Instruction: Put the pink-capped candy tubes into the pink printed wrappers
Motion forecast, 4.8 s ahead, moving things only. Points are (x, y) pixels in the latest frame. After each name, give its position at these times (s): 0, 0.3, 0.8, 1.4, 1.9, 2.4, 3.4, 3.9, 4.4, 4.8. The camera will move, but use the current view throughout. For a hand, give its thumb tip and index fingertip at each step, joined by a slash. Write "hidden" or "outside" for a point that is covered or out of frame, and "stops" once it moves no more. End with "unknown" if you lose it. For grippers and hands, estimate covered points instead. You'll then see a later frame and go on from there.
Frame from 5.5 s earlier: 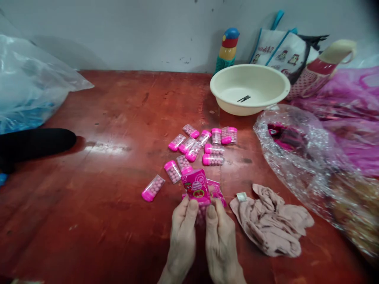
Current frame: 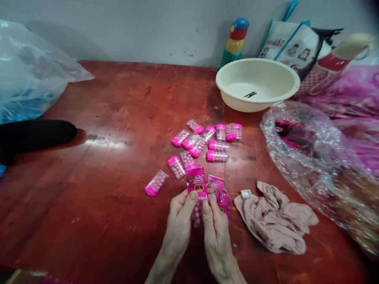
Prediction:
pink-capped candy tube: (199, 207) (200, 212) (194, 216) (193, 209) (201, 207) (198, 214) (193, 205) (192, 204) (190, 212) (187, 211)
pink printed wrapper: (197, 181) (196, 188) (195, 189) (212, 190) (221, 191) (217, 199) (208, 190) (206, 188) (196, 187) (175, 192)
left hand: (197, 192)/(207, 192) (198, 201)/(206, 199) (189, 203)/(195, 209) (199, 211)/(203, 204) (205, 211)/(209, 199) (201, 219)/(203, 203) (193, 205)/(195, 197) (192, 208)/(192, 190) (184, 209)/(184, 193) (174, 188)/(178, 188)
right hand: (205, 206)/(195, 199) (204, 211)/(194, 207) (198, 202)/(191, 203) (200, 198)/(198, 203) (200, 201)/(200, 198) (196, 203)/(194, 202) (194, 204)/(192, 205) (191, 206)/(190, 201) (188, 221)/(195, 198) (185, 228)/(192, 203)

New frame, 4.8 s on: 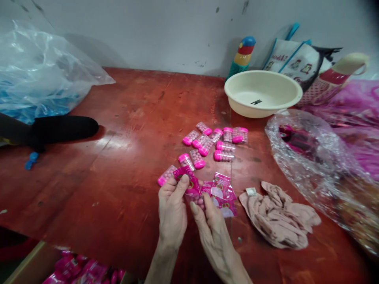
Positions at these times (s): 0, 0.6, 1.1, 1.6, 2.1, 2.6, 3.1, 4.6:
pink-capped candy tube: (197, 200) (198, 198) (204, 196) (206, 192) (203, 196) (203, 193) (203, 194) (202, 199)
pink printed wrapper: (188, 181) (191, 176) (201, 174) (202, 171) (199, 173) (203, 170) (201, 170) (207, 180)
left hand: (189, 175)/(192, 176) (184, 170)/(194, 171) (203, 182)/(207, 187) (201, 190)/(205, 183) (193, 187)/(199, 186) (194, 185)/(201, 190) (194, 187)/(201, 192) (203, 193)/(207, 197)
right hand: (196, 214)/(201, 194) (200, 198)/(196, 201) (206, 198)/(206, 188) (212, 188)/(202, 191) (205, 191)/(198, 197) (206, 193)/(199, 203) (206, 193)/(200, 204) (209, 188)/(206, 189)

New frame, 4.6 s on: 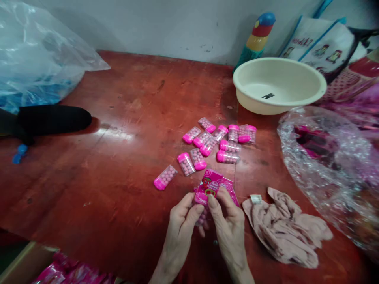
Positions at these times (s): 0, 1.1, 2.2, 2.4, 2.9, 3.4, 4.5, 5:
pink-capped candy tube: (201, 210) (198, 213) (196, 207) (199, 205) (198, 213) (189, 233) hidden hidden
pink printed wrapper: (208, 187) (199, 194) (187, 191) (165, 181) (175, 188) (198, 196) (171, 204) (175, 202)
left hand: (203, 203)/(208, 207) (197, 198)/(197, 190) (182, 177)/(190, 184) (161, 170)/(171, 174) (178, 175)/(183, 181) (201, 183)/(204, 188) (167, 192)/(178, 191) (171, 192)/(182, 189)
right hand: (210, 197)/(206, 197) (193, 210)/(190, 205) (193, 215)/(191, 200) (194, 207)/(189, 204) (185, 219)/(191, 215) (178, 242)/(177, 241) (189, 218)/(186, 219) (184, 219)/(183, 218)

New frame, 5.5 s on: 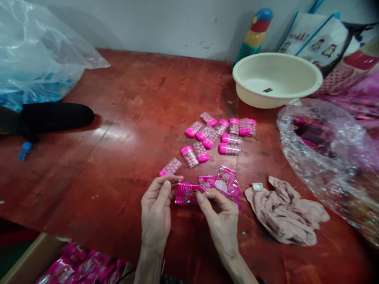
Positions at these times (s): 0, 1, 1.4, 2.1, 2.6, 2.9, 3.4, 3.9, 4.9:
pink printed wrapper: (189, 193) (171, 190) (188, 196) (180, 189) (182, 191) (184, 193) (183, 196) (167, 189) (182, 190)
left hand: (169, 182)/(173, 180) (165, 179)/(168, 182) (180, 185)/(184, 187) (171, 180)/(173, 183) (173, 180)/(175, 186) (176, 180)/(178, 188) (175, 182)/(177, 189) (154, 179)/(160, 177) (180, 185)/(181, 184)
right hand: (199, 196)/(199, 202) (209, 198)/(208, 198) (202, 194)/(198, 188) (184, 208)/(189, 190) (185, 206)/(190, 194) (187, 202)/(187, 206) (185, 208)/(187, 212) (197, 199)/(196, 199) (196, 196)/(195, 190)

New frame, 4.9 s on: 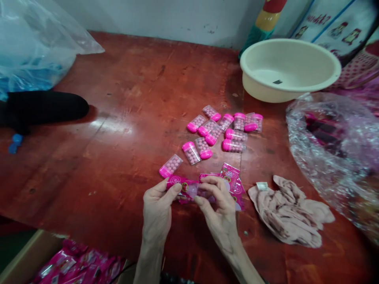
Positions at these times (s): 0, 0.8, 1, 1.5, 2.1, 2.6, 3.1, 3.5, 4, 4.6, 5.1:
pink-capped candy tube: (187, 198) (187, 198) (187, 198) (187, 200) (188, 201) (195, 213) (202, 210) (201, 214) (204, 210) (203, 205) (202, 206)
pink printed wrapper: (184, 189) (192, 193) (184, 188) (188, 189) (158, 189) (172, 197) (177, 193) (176, 192) (184, 185) (189, 179) (190, 179)
left hand: (182, 184)/(182, 182) (192, 190)/(194, 188) (182, 182)/(183, 180) (185, 181)/(188, 179) (153, 182)/(155, 180) (169, 193)/(171, 184) (177, 188)/(172, 179) (190, 194)/(192, 185) (196, 198)/(196, 194) (196, 194)/(199, 187) (197, 193)/(203, 185)
right hand: (198, 195)/(198, 190) (208, 191)/(202, 185) (220, 187)/(215, 175) (197, 195)/(198, 203) (189, 201)/(187, 194) (188, 203)/(190, 196) (190, 206)/(192, 194) (189, 208)/(193, 200) (189, 209)/(191, 207) (191, 209)/(190, 202) (195, 206)/(192, 202)

